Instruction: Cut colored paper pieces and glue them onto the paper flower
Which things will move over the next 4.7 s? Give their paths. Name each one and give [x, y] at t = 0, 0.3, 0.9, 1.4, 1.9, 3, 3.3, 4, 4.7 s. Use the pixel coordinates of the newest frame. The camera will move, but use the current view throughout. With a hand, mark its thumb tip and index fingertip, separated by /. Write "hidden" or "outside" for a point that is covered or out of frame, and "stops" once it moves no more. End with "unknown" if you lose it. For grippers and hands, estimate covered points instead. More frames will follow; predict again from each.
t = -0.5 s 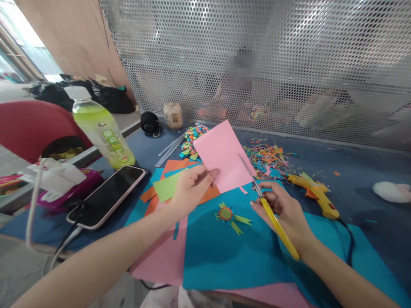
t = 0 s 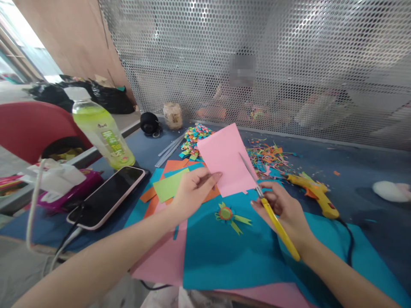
small pink paper sheet: [227, 160] [231, 164] [232, 166] [234, 169] [239, 175] [247, 191] [248, 197] [183, 173] hidden
pink paper strip: hidden hidden hidden hidden hidden hidden hidden [221, 189] [219, 171]
left hand: [221, 174]/[219, 185] [223, 176]/[221, 187] [224, 179]/[221, 190] [227, 182]/[226, 190] [229, 187]/[221, 198] [238, 199]/[233, 211] [236, 201]/[234, 211] [208, 187]/[217, 175] [220, 177]/[218, 174]
right hand: [250, 204]/[255, 191] [249, 204]/[256, 191] [249, 204]/[256, 191] [250, 206]/[256, 190] [252, 208]/[258, 190] [253, 205]/[263, 171] [256, 204]/[262, 173] [252, 201]/[259, 180] [253, 198]/[259, 180]

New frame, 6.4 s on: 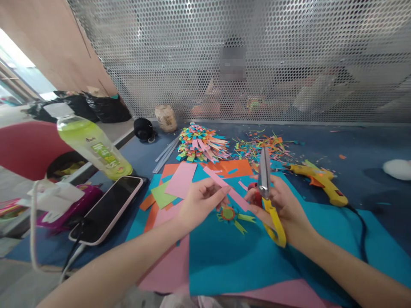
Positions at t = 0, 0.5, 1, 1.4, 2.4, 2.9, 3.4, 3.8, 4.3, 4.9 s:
yellow and red handled scissors: [266, 198] [265, 201] [259, 202] [255, 206] stops
pink paper strip: [227, 188] [235, 185] [201, 159] [204, 161] [202, 163] [202, 163] [203, 163] stops
left hand: [232, 188]/[227, 197] [242, 203]/[241, 207] [212, 174]/[213, 180] [215, 177]/[215, 184] [216, 179]/[218, 185] [217, 179]/[217, 186] [217, 178]/[217, 187] [217, 178]/[217, 186] [219, 179]/[219, 188] [220, 180]/[219, 188]
right hand: [247, 205]/[254, 181] [247, 205]/[254, 182] [246, 208]/[251, 179] [244, 213]/[246, 185] [243, 211]/[246, 184] [243, 212]/[246, 185] stops

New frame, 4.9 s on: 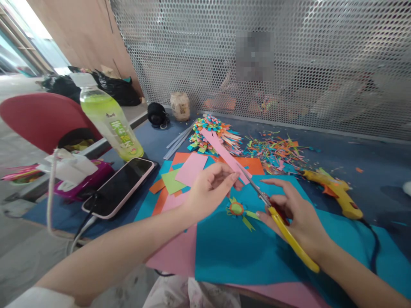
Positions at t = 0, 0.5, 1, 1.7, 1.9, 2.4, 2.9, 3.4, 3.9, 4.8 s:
pink paper strip: [226, 156] [226, 159] [223, 152] [224, 153] [224, 153] [229, 158] [230, 159] [231, 165] [234, 169] [235, 172]

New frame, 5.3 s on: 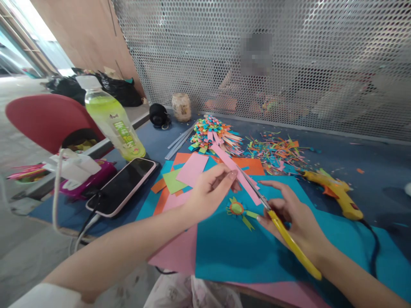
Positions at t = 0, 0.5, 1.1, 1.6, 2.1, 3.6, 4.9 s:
yellow and red handled scissors: [270, 210] [270, 211] [270, 212] [271, 212] [271, 212] [301, 172] [288, 195]
pink paper strip: [236, 173] [240, 178] [241, 180] [245, 185] [251, 194] [242, 180] [248, 233]
left hand: [236, 173]/[236, 185] [241, 176]/[238, 190] [233, 172]/[234, 184] [238, 176]/[238, 188] [243, 182]/[242, 193] [239, 174]/[235, 185] [250, 212]/[246, 205]
right hand: [256, 213]/[260, 186] [256, 214]/[261, 186] [256, 214]/[260, 186] [257, 214]/[260, 187] [260, 217]/[260, 187] [293, 169]/[304, 163] [266, 204]/[273, 179]

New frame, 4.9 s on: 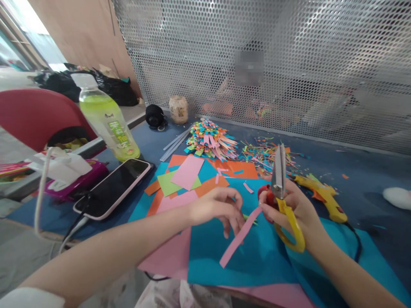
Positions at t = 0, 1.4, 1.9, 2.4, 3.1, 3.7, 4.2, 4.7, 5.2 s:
yellow and red handled scissors: [280, 198] hidden [279, 200] [267, 206] [266, 207] [277, 198] [294, 191] [267, 203] [266, 205]
pink paper strip: [241, 235] [239, 184] [238, 184] [227, 163] [221, 171] [231, 183] [243, 185] [236, 164] [250, 176]
left hand: [244, 215]/[239, 208] [247, 196]/[245, 194] [248, 194]/[244, 198] [233, 173]/[230, 180] [231, 175]/[229, 179] [238, 182]/[237, 185] [238, 183]/[241, 185] [228, 168]/[231, 170] [235, 178]/[237, 181]

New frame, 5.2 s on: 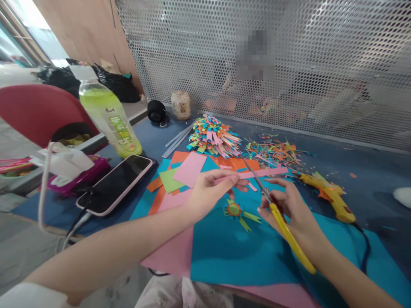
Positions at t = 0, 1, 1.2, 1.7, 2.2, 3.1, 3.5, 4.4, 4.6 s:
pink paper strip: [256, 174] [236, 164] [246, 172] [246, 176] [245, 177] [237, 175] [229, 167] stops
left hand: [240, 176]/[241, 179] [236, 170]/[231, 167] [243, 178]/[238, 177] [243, 180]/[240, 180] [243, 180]/[237, 178] [239, 175]/[239, 170] [236, 173]/[233, 171] [236, 172]/[228, 155] [237, 175]/[228, 155]

